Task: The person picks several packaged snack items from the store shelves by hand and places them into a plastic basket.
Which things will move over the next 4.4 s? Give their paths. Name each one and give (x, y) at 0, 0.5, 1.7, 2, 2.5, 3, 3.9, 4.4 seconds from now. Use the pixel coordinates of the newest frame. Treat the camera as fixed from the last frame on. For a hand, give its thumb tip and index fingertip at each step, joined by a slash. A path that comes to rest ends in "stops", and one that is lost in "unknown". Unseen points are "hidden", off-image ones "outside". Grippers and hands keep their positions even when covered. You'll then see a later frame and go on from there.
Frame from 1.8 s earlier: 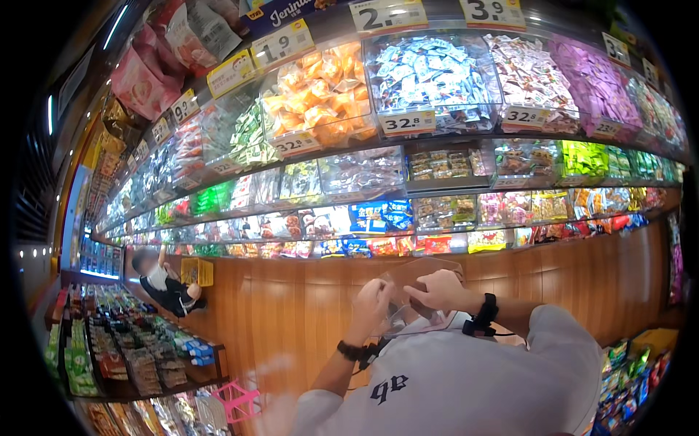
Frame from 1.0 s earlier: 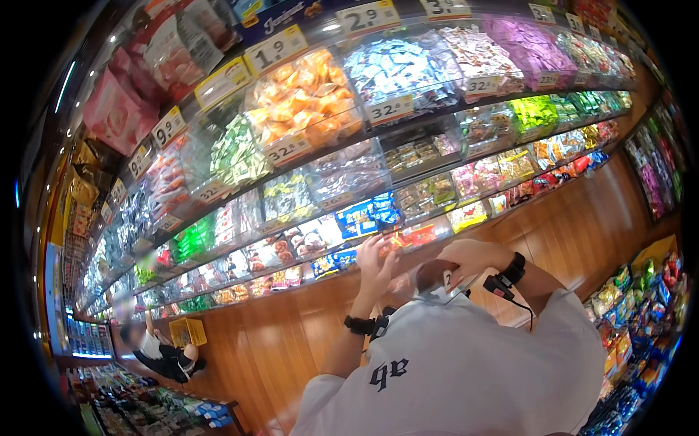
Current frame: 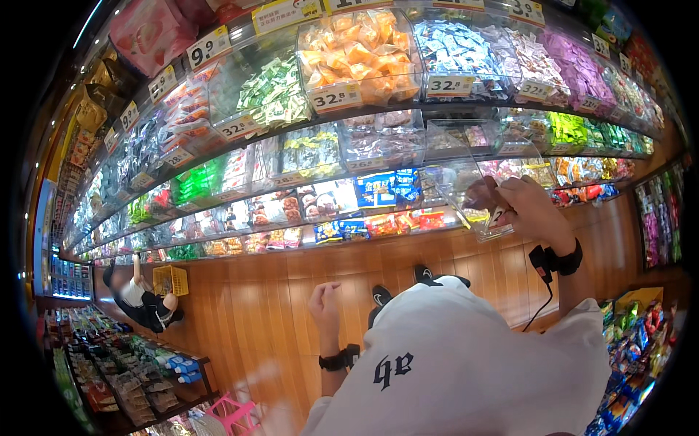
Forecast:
clear plastic bin: (488, 192) (500, 193) (471, 141) (472, 140) (472, 139) hidden hidden hidden
brown cleaning cloth: (483, 196) (482, 178) (442, 142) (436, 142) (438, 146) (415, 245) (301, 347) (264, 415)
left hand: (329, 290)/(337, 289) (335, 300)/(342, 300) (344, 311)/(349, 311) (355, 309)/(359, 309) (371, 315)/(375, 315) (384, 404)/(389, 400) outside outside
right hand: (503, 222)/(503, 204) (498, 214)/(496, 196) (453, 164)/(451, 151) (452, 157)/(447, 150) (452, 158)/(444, 151) (398, 317)/(389, 308) (287, 418)/(285, 413) outside

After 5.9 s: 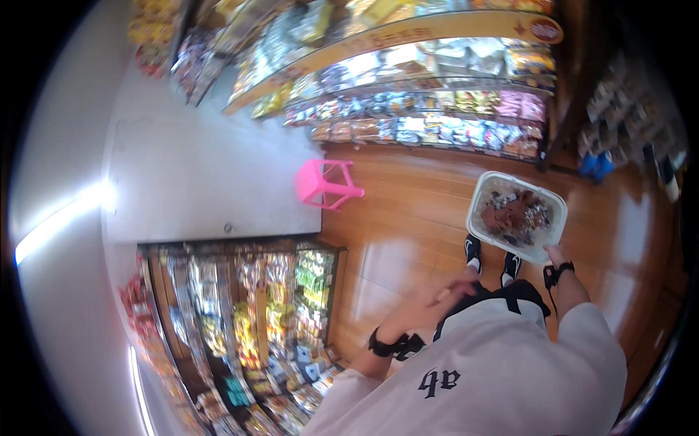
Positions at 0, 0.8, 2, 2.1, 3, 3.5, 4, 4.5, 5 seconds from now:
white plastic basket: (516, 216) (496, 202) outside outside outside outside hidden hidden hidden
left hand: (461, 292)/(473, 280) (445, 182)/(436, 174) outside outside outside unknown
right hand: (545, 245)/(548, 238) (491, 197)/(493, 207) outside outside outside unknown

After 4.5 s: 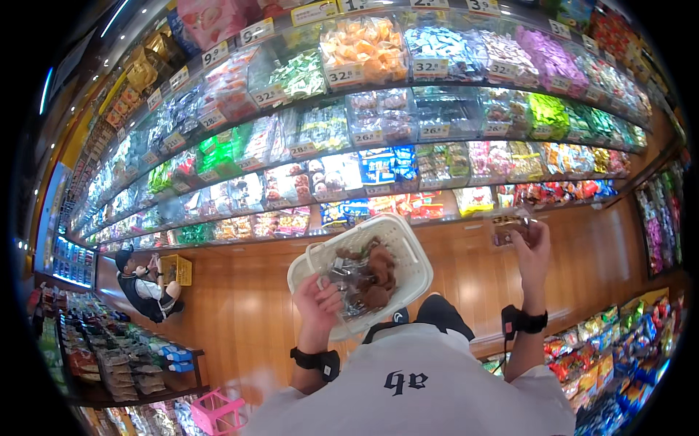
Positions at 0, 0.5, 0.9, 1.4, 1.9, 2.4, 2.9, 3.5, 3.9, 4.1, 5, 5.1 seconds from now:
white plastic basket: (360, 276) (424, 135) (420, 117) (412, 114) (405, 111) (400, 109) (389, 115) (379, 121) (381, 118) (383, 118) stops
clear-wrapped brown snack packets: (511, 230) (459, 92) (436, 108) (436, 95) (436, 95) (436, 95) hidden hidden hidden hidden hidden hidden
clear-wrapped brown snack packets: hidden hidden hidden (400, 146) (402, 137) (425, 104) (444, 93) (441, 110) hidden hidden hidden hidden
clear-wrapped brown snack packets: hidden hidden hidden hidden hidden hidden hidden hidden hidden hidden (410, 133) (425, 116)
left hand: (315, 274)/(322, 286) (372, 135)/(389, 135) (372, 118)/(389, 118) (378, 108)/(388, 113) (372, 108)/(381, 115) (366, 105)/(374, 112) (350, 114)/(358, 123) (340, 122)/(349, 128) (349, 118)/(356, 124) stops
right hand: (517, 231)/(529, 225) (458, 88)/(464, 89) (443, 112)/(446, 107) (409, 140)/(406, 135) (415, 130)/(406, 127) (439, 115)/(429, 99) (450, 88)/(454, 91) (449, 109)/(444, 106) (447, 98)/(444, 97) (414, 113)/(411, 114) (420, 136)/(413, 127) (432, 118)/(426, 108)

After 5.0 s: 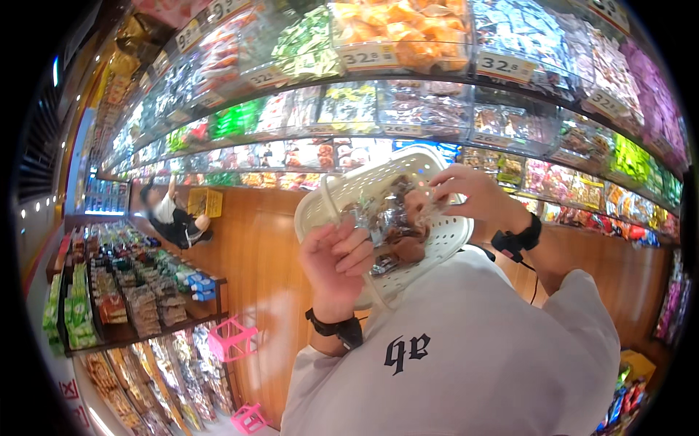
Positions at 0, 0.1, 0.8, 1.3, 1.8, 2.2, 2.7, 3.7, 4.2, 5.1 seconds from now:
white plastic basket: (383, 226) (385, 222) (391, 222) (390, 221) (398, 223) (391, 218) (389, 229) (388, 229) (384, 220) (394, 221)
clear-wrapped brown snack packets: (435, 204) (467, 180) (536, 120) (518, 120) hidden hidden hidden hidden hidden hidden
clear-wrapped brown snack packets: hidden hidden hidden hidden hidden hidden (389, 205) (502, 115) hidden hidden
left hand: (330, 223)/(335, 241) (330, 219)/(335, 236) (340, 225)/(343, 235) (340, 218)/(343, 233) (351, 220)/(355, 234) (347, 216)/(352, 230) (346, 229)/(348, 243) (345, 227)/(344, 243) (340, 223)/(341, 240) (358, 219)/(358, 235)
right hand: (449, 210)/(442, 196) (477, 186)/(473, 168) (536, 134)/(537, 125) (521, 124)/(522, 116) (511, 136)/(510, 104) (466, 167)/(466, 162) (408, 199)/(396, 193) (516, 117)/(509, 104) (508, 117)/(503, 115) (377, 227)/(366, 197)

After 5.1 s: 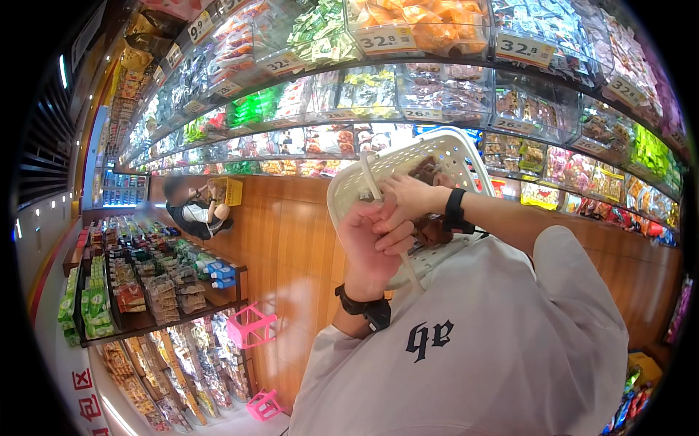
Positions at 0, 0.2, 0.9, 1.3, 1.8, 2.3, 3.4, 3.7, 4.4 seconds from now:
white plastic basket: (411, 205) (406, 212) (396, 198) (385, 207) (353, 230) (371, 217) (464, 192) (433, 214) (419, 233)
clear-wrapped brown snack packets: hidden hidden (527, 126) (524, 89) hidden hidden hidden hidden hidden
clear-wrapped brown snack packets: hidden hidden hidden hidden hidden hidden (526, 132) (543, 94) hidden
left hand: (375, 202)/(375, 219) (370, 205)/(370, 221) (356, 198)/(355, 215) (340, 217)/(343, 231) (317, 230)/(321, 244) (339, 211)/(339, 225) (406, 191)/(405, 207) (392, 211)/(390, 228) (376, 223)/(375, 240)
right hand: (396, 214)/(384, 184) (392, 208)/(390, 201) (539, 124)/(531, 109) (522, 82)/(521, 80) (513, 85)/(515, 81) (424, 174)/(420, 161) (540, 142)/(533, 128) (539, 87)/(539, 86) (526, 98)/(527, 94)

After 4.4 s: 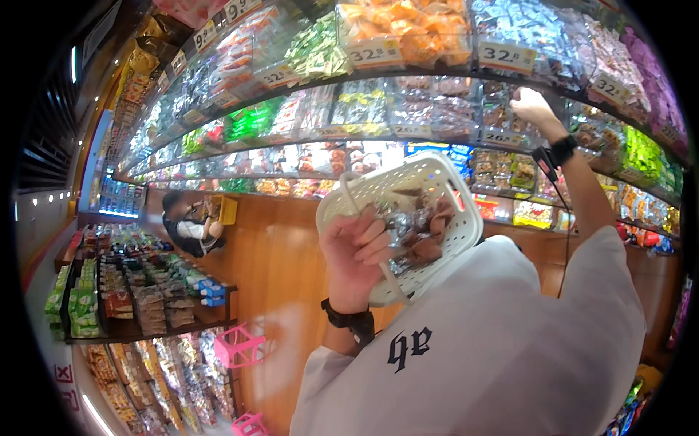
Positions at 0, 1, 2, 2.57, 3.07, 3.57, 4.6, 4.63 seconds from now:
white plastic basket: (399, 228) (370, 200) (383, 204) (427, 198) (404, 205) (384, 226) (409, 203) (409, 203)
clear-wrapped brown snack packets: hidden hidden hidden (407, 196) (502, 112) (493, 95) hidden hidden
left hand: (354, 216)/(352, 234) (331, 197)/(333, 212) (344, 195)/(343, 211) (382, 192)/(382, 210) (358, 201)/(358, 218) (343, 229)/(343, 246) (367, 206)/(367, 223) (366, 205)/(366, 222)
right hand: (514, 103)/(516, 101) (506, 114)/(498, 101) (471, 150)/(473, 143) (416, 207)/(420, 191) (512, 112)/(506, 110) (498, 83)/(500, 76) (505, 101)/(511, 90) (504, 105)/(510, 93)

